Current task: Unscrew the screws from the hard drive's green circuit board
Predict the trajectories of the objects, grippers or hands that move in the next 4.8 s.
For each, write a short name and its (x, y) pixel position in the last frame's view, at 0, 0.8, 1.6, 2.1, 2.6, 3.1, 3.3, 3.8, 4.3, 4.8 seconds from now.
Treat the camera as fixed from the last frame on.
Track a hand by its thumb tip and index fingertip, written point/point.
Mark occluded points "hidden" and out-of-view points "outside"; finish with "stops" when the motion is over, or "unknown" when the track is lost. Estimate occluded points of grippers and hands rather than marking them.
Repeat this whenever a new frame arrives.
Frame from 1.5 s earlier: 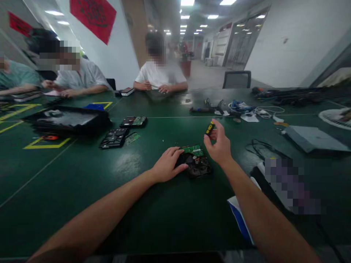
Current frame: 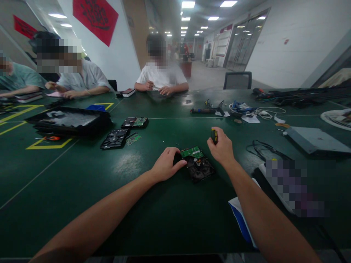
yellow and black screwdriver: (214, 138) (212, 146) (216, 145) (208, 143) (206, 144) (207, 146) (208, 144) (211, 146) (210, 146) (206, 148)
hard drive with green circuit board: (196, 164) (199, 163) (199, 163) (199, 163) (199, 163) (199, 163) (199, 163) (198, 163) (199, 158) (199, 155)
left hand: (186, 160)/(182, 152) (178, 143)/(179, 144) (177, 137)/(177, 138) (197, 142)/(194, 145) (196, 139)/(197, 141) (194, 139)/(196, 138) (195, 145)/(198, 141) (186, 170)/(194, 153) (192, 165)/(193, 150) (196, 163)/(193, 148)
right hand: (210, 138)/(212, 128) (205, 143)/(206, 138) (207, 141)/(210, 139) (197, 142)/(198, 141) (197, 141)/(198, 141) (200, 141)/(198, 142) (203, 141)/(202, 142) (207, 144)/(208, 146) (205, 144)/(206, 146) (202, 145)/(202, 147)

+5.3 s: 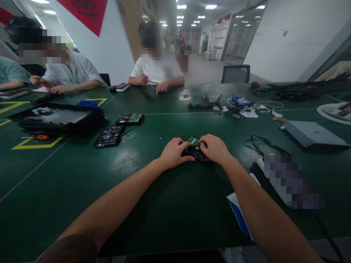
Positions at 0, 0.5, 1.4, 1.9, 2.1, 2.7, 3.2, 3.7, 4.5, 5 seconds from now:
yellow and black screwdriver: (205, 145) (225, 129) (219, 126) (220, 124) (220, 125) (229, 124) (218, 125) (214, 126) (207, 130) (206, 126)
hard drive with green circuit board: (197, 151) (199, 151) (200, 149) (200, 145) (201, 145) (202, 144) (202, 148) (200, 149) (199, 152) (199, 152)
left hand: (195, 159)/(191, 144) (195, 160)/(192, 144) (194, 159)/(192, 143) (194, 159)/(192, 143) (194, 159)/(193, 142) (191, 156)/(192, 142) (191, 158)/(190, 145) (189, 157)/(189, 147) (184, 155)/(187, 149) (183, 151)/(186, 149)
right hand: (202, 142)/(200, 143) (221, 126)/(224, 118) (215, 130)/(224, 114) (215, 129)/(225, 115) (216, 130)/(226, 115) (221, 127)/(235, 113) (211, 131)/(223, 115) (208, 132)/(219, 115) (203, 133)/(210, 117) (202, 131)/(210, 115)

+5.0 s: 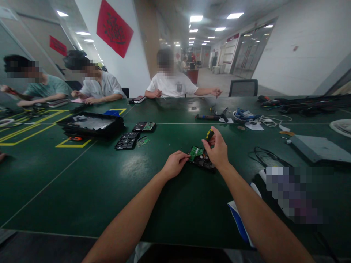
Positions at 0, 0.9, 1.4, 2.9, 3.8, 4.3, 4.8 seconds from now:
left hand: (188, 158)/(191, 156) (186, 158)/(190, 156) (187, 158)/(190, 156) (188, 159)/(192, 154) (194, 164)/(195, 155) stops

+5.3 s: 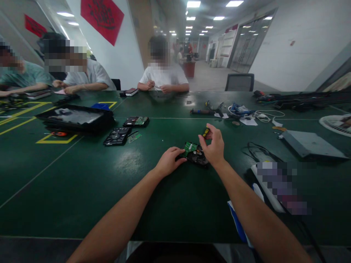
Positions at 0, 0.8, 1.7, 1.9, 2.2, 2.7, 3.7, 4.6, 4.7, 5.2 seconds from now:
left hand: (186, 159)/(187, 151) (180, 154)/(183, 151) stops

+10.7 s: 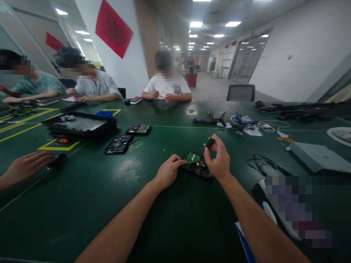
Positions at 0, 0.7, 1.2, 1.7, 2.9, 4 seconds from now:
left hand: (178, 164)/(187, 162) (178, 164)/(186, 163) (178, 165)/(186, 162) (176, 165)/(186, 163) (179, 163)/(183, 162) (178, 160)/(181, 160)

